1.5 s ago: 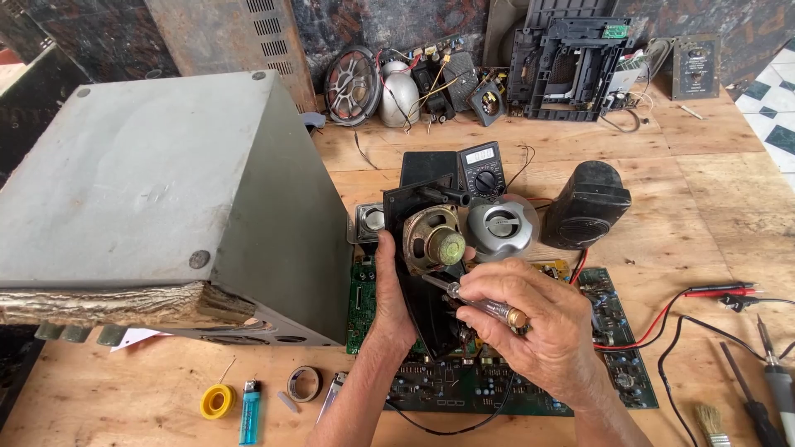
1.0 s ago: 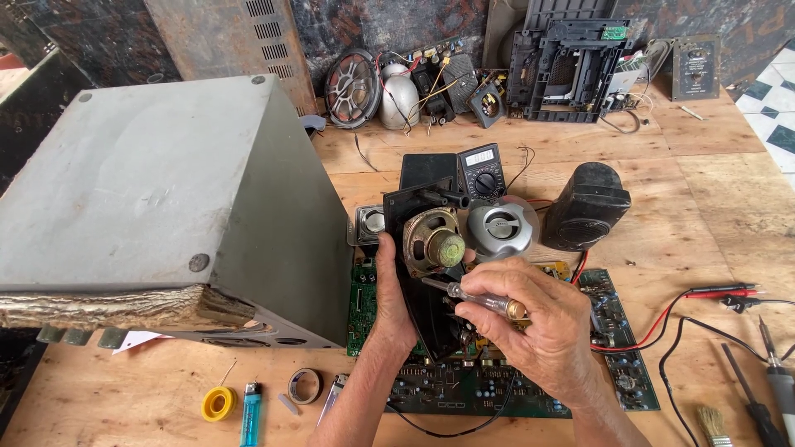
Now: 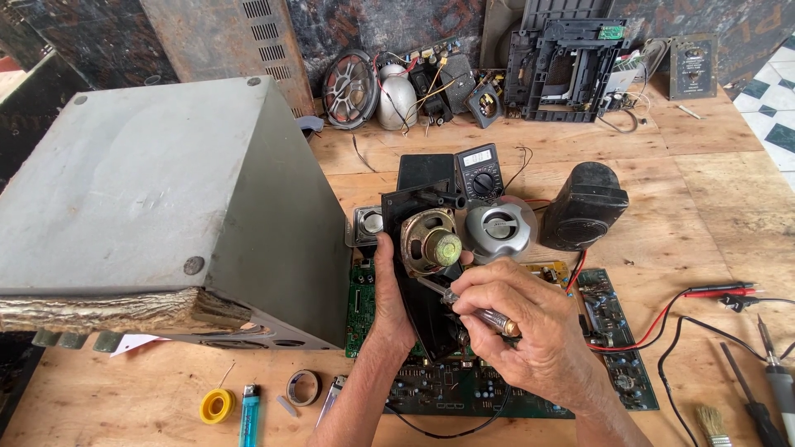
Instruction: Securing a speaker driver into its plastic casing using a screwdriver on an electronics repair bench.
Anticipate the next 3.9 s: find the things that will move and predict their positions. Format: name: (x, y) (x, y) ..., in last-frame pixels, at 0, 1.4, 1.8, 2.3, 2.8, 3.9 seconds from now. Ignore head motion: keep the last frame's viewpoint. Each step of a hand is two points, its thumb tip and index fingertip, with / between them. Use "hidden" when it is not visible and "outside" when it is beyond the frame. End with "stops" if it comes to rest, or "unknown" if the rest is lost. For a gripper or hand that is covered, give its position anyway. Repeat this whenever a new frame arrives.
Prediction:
left hand: (379, 235)/(453, 239) (378, 233)/(454, 238) (379, 234)/(448, 236) (378, 234)/(451, 242) (378, 242)/(448, 241) (377, 251)/(430, 243)
right hand: (465, 311)/(461, 311) (476, 306)/(469, 308) (476, 306)/(471, 308) (483, 305)/(470, 289) (476, 299)/(484, 290) (479, 300)/(494, 287)

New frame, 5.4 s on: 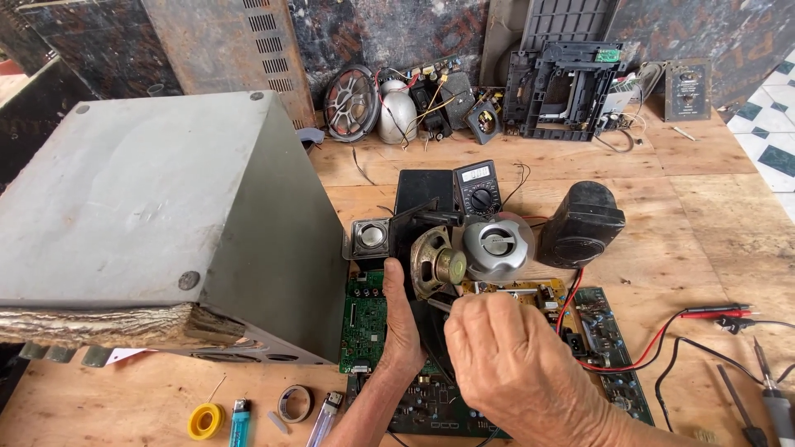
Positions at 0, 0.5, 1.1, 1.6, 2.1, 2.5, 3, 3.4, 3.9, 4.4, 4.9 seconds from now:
clear-handled screwdriver: (462, 314) (474, 318) (468, 313) (469, 302) (472, 303) (469, 309) (477, 303) (469, 301) stops
right hand: (460, 317)/(475, 322) (467, 330)/(488, 327) (464, 322)/(451, 290) (459, 311)/(489, 305) (486, 301)/(494, 309) (462, 313)/(454, 280) (489, 314)/(505, 322) (449, 320)/(499, 298) (460, 299)/(469, 299) (439, 315)/(467, 314) (480, 283)/(489, 312)

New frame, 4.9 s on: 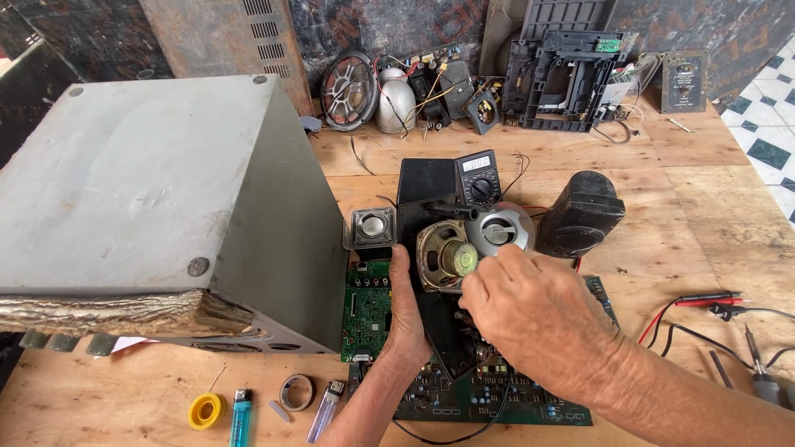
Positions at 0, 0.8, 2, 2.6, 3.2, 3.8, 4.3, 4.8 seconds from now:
black plastic speaker casing with driver: (441, 278) (433, 273) (439, 276) (442, 277) (445, 279) (446, 280) (450, 283) (457, 287)
clear-handled screwdriver: (475, 293) (471, 288) (467, 272) (485, 292) (483, 291) (483, 291) (440, 298) (439, 315)
left hand: (392, 251)/(454, 252) (382, 247)/(449, 245) (389, 243)/(459, 252) (389, 245)/(457, 248) (393, 245)/(460, 250) (395, 246)/(464, 253) (404, 247)/(463, 269) (414, 247)/(470, 260)
right hand: (486, 275)/(495, 303) (506, 287)/(491, 290) (476, 288)/(499, 274) (492, 306)/(507, 292) (489, 303)/(506, 292) (511, 283)/(503, 290) (454, 306)/(462, 291) (465, 284)/(457, 301)

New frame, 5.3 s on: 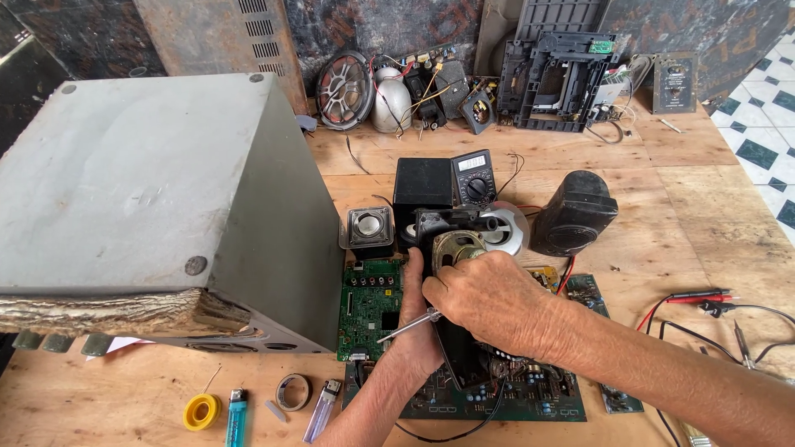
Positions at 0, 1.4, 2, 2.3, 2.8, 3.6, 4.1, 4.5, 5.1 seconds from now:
black plastic speaker casing with driver: (455, 286) (452, 288) (448, 304) (443, 304) (443, 309) (448, 335) (441, 343) (431, 354) (434, 369)
clear-handled screwdriver: (434, 314) (644, 189) (633, 252) (697, 226) (637, 265) (496, 336) (478, 338) (463, 345) (462, 355)
left hand: (413, 246)/(466, 261) (403, 248)/(485, 266) (403, 267)/(485, 278) (393, 271)/(472, 269) (388, 280)/(468, 272) (377, 302)/(468, 284) (372, 313)/(464, 296) (384, 337)/(444, 312) (383, 352)/(440, 323)
right hand: (459, 289)/(448, 296) (628, 210)/(631, 206) (616, 265)/(629, 268) (701, 239)/(687, 243) (674, 301)/(671, 274) (503, 348)/(509, 335) (482, 349)/(486, 339) (469, 355)/(469, 347) (470, 362)/(471, 353)

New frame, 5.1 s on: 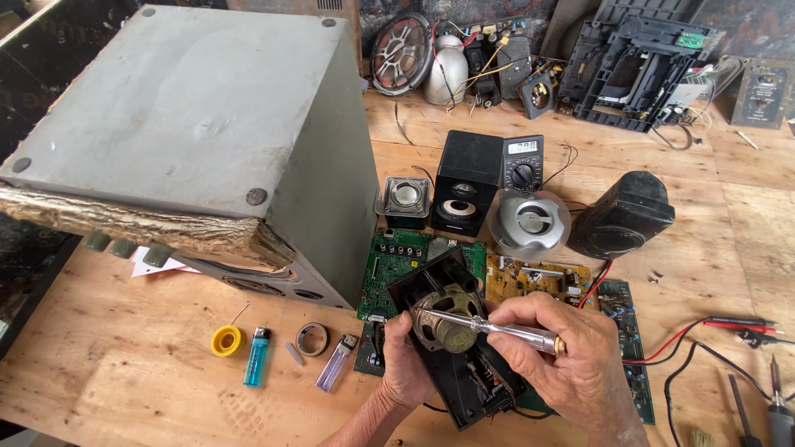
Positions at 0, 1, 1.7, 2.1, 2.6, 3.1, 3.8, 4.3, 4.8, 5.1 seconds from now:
clear-handled screwdriver: (487, 327) (499, 322) (507, 314) (514, 315) (509, 315) (514, 313) (506, 320) (504, 315) (498, 335) (492, 338)
left hand: (407, 312)/(465, 296) (412, 313)/(460, 306) (417, 316)/(460, 305) (417, 316)/(458, 304) (416, 317)/(457, 307) (424, 312)/(471, 303) (419, 310)/(466, 302) (421, 311)/(469, 303) (420, 308)/(482, 303) (413, 312)/(473, 305)
right hand: (494, 335)/(496, 327) (503, 331)/(510, 317) (514, 316)/(521, 307) (523, 314)/(526, 312) (517, 316)/(522, 311) (523, 312)/(527, 307) (506, 326)/(513, 315) (502, 318)/(514, 310) (494, 346)/(505, 332) (491, 341)/(503, 341)

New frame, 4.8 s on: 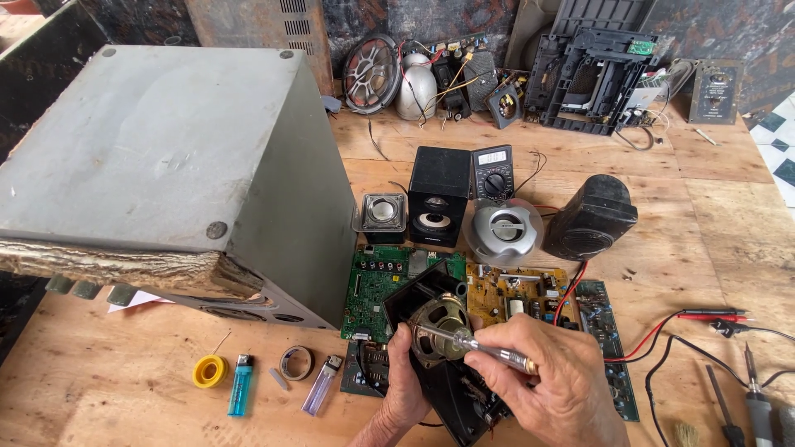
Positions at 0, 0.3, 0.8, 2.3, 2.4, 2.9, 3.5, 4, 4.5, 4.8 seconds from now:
black plastic speaker casing with driver: (445, 349) (436, 350) (426, 352) (441, 268) (439, 262) (433, 260) (430, 258) (421, 252) (420, 252) (409, 266)
clear-handled screwdriver: (475, 346) (468, 350) (455, 355) (496, 295) (490, 285) (470, 277) (479, 283) (462, 272) (454, 265) (444, 260)
left hand: (401, 324)/(463, 314) (394, 329)/(453, 317) (381, 329)/(448, 320) (420, 251)/(434, 217) (414, 243)/(439, 219) (402, 232)/(448, 231) (398, 244)/(428, 222) (361, 244)/(389, 223) (372, 214)/(444, 218) (358, 232)/(434, 228)
right hand: (470, 358)/(481, 342) (467, 354)/(479, 352) (453, 358)/(460, 356) (502, 308)/(494, 285) (492, 296)/(489, 272) (470, 281)/(475, 257) (481, 293)/(479, 273) (459, 282)/(465, 255) (451, 273)/(463, 262) (433, 261)/(442, 255)

